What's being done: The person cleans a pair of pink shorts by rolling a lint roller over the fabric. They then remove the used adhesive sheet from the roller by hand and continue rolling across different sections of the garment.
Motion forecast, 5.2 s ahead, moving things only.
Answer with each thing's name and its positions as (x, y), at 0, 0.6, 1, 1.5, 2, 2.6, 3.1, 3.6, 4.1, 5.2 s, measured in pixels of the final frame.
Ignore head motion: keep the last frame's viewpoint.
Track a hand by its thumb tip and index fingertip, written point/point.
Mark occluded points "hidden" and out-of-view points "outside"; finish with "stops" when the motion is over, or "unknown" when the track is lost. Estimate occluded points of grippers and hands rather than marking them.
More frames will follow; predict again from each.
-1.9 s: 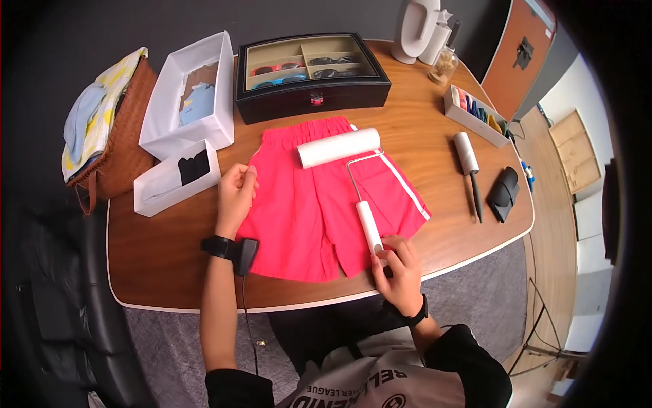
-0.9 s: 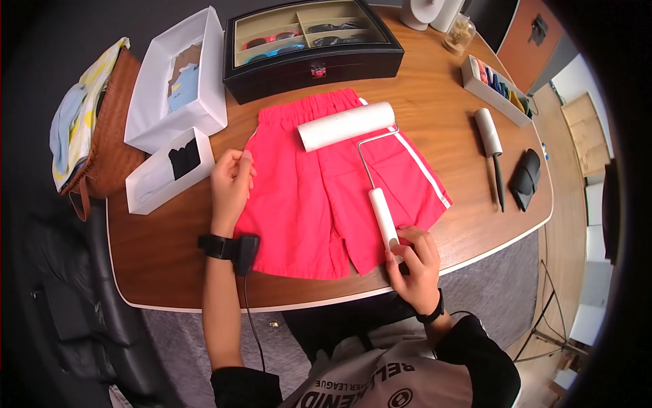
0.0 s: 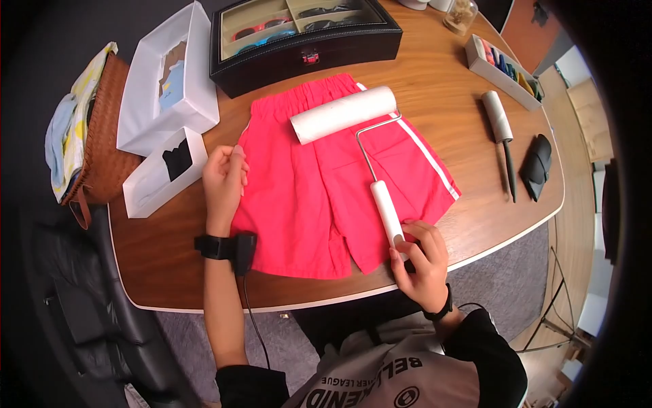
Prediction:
right hand: (395, 251)/(401, 243) (395, 252)/(402, 246) (396, 251)/(401, 245) (395, 252)/(406, 253) (395, 253)/(407, 257) (396, 250)/(406, 252) stops

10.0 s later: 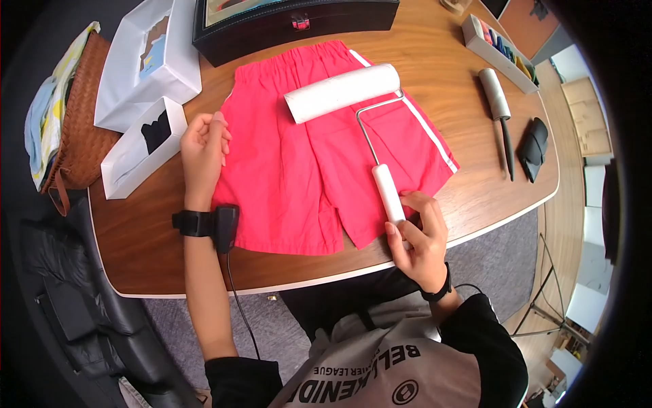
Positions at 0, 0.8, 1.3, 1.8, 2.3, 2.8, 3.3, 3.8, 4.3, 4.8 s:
large white lint roller with wire frame: (342, 93) (362, 111) (362, 103) (403, 171) (359, 123) (349, 107) (376, 97) (373, 93) (353, 99) (333, 103)
left hand: (220, 114)/(224, 128) (217, 113)/(222, 129) (221, 116)/(224, 131) (220, 116)/(222, 130) (216, 122)/(221, 134) (216, 121)/(224, 133) (215, 126)/(221, 134) (216, 121)/(220, 132) (214, 123)/(220, 133) (222, 120)/(226, 129)
right hand: (390, 225)/(399, 227) (404, 276)/(415, 262) (403, 264)/(415, 250) (415, 309)/(425, 294) (396, 275)/(403, 267) (397, 248)/(402, 245) (410, 257)/(412, 253) (407, 254)/(409, 247) (395, 259)/(402, 256) (398, 260)/(398, 244)

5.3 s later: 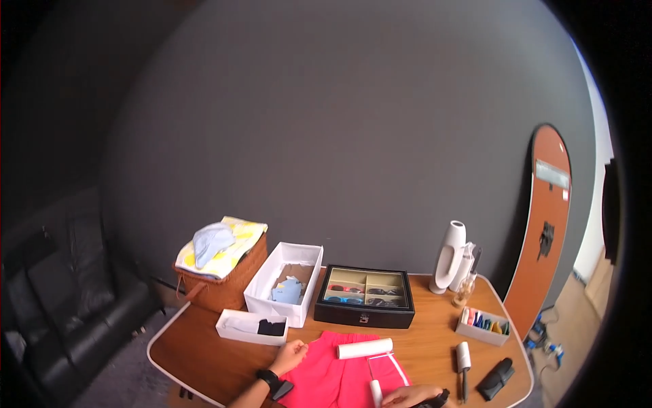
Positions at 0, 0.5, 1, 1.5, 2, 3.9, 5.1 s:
large white lint roller with wire frame: (365, 349) (371, 334) stops
right hand: outside (393, 393)/(406, 393) (394, 391)/(407, 392) (392, 395)/(398, 398) (392, 392)/(396, 394) (396, 386)/(402, 390) (396, 382)/(400, 388)

